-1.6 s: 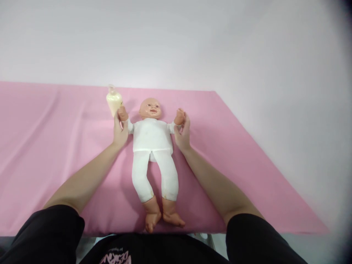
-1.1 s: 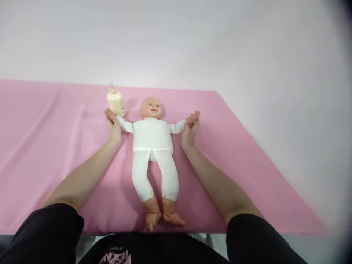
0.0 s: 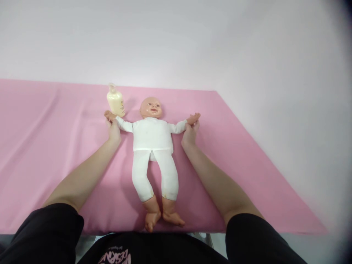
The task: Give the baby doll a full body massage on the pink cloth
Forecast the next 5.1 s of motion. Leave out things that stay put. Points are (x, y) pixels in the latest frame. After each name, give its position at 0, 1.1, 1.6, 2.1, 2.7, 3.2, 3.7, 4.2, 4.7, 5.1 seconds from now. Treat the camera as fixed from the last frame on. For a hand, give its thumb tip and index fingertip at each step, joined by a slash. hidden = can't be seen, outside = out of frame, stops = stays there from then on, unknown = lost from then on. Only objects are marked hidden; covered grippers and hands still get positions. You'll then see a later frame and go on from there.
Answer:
left hand: (114, 117)/(108, 112) (122, 118)/(113, 108) (116, 117)/(108, 110) (141, 129)/(145, 121) (113, 118)/(107, 112) (132, 123)/(128, 110) (135, 124)/(132, 111) (113, 120)/(105, 114) (137, 126)/(136, 114) (139, 128)/(140, 117)
right hand: (186, 124)/(196, 114) (176, 125)/(184, 112) (186, 124)/(197, 112) (167, 131)/(163, 121) (185, 123)/(194, 112) (173, 126)/(177, 114) (170, 128)/(172, 115) (188, 125)/(197, 116) (168, 129)/(167, 119) (168, 130)/(166, 119)

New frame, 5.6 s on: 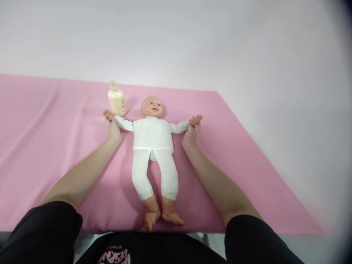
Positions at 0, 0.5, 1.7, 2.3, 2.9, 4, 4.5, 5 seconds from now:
left hand: (114, 118)/(108, 113) (141, 128)/(144, 118) (126, 117)/(119, 105) (128, 119)/(122, 106) (120, 115)/(112, 106) (115, 115)/(108, 109) (141, 129)/(146, 120) (114, 115)/(108, 110)
right hand: (187, 125)/(198, 116) (166, 130)/(162, 121) (177, 124)/(184, 110) (175, 124)/(183, 111) (183, 122)/(195, 111) unknown

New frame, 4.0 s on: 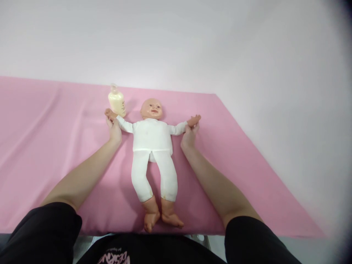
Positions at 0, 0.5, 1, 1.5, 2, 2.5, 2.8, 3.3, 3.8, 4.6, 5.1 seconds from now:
left hand: (116, 117)/(108, 111) (141, 130)/(146, 122) (115, 117)/(109, 112) (138, 126)/(137, 115) (134, 114)/(128, 105) unknown

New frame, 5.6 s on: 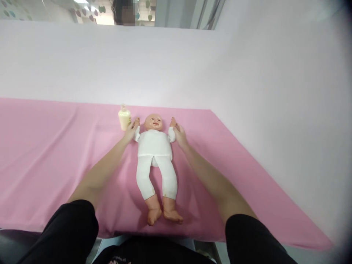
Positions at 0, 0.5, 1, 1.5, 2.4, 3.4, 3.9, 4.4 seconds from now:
left hand: (138, 124)/(138, 123) (136, 152)/(141, 148) (138, 124)/(136, 123) (136, 124)/(135, 123) (139, 127)/(140, 128) (138, 148)/(141, 142) (140, 124)/(139, 128) (140, 134)/(139, 125)
right hand: (171, 125)/(171, 122) (175, 153)/(169, 145) (171, 125)/(170, 121) (171, 126)/(171, 121) (169, 128)/(168, 124) (173, 149)/(170, 141) (171, 125)/(167, 123) (170, 138)/(172, 127)

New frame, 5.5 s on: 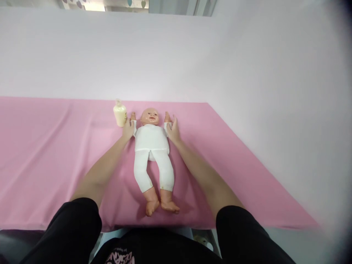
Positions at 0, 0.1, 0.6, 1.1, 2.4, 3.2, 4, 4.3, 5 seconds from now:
left hand: (134, 120)/(134, 119) (133, 123)/(132, 117) (134, 140)/(137, 132) (136, 123)/(136, 124) (137, 121)/(137, 123) (138, 132)/(139, 125) (138, 133)/(137, 125) (139, 143)/(142, 137) (138, 118)/(138, 121)
right hand: (167, 123)/(171, 116) (166, 129)/(171, 117) (170, 140)/(169, 131) (168, 125)/(166, 121) (164, 123)/(164, 120) (169, 134)/(172, 124) (166, 135)/(169, 124) (168, 143)/(167, 133) (165, 123)/(166, 120)

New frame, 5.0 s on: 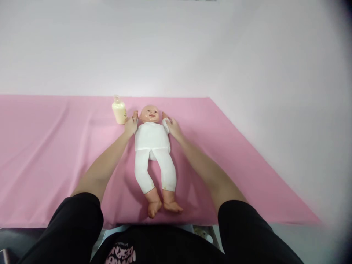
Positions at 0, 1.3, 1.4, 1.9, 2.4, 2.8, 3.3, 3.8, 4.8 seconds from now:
left hand: (138, 114)/(138, 118) (115, 126)/(112, 125) (115, 126)/(113, 125) (122, 126)/(121, 124) unknown
right hand: (165, 120)/(167, 117) (192, 137)/(192, 134) (188, 145)/(187, 141) (173, 193)/(167, 185) (178, 169)/(168, 172) (161, 146)/(156, 150) (189, 195)/(168, 192) (190, 167)/(175, 174) (191, 195)/(168, 195)

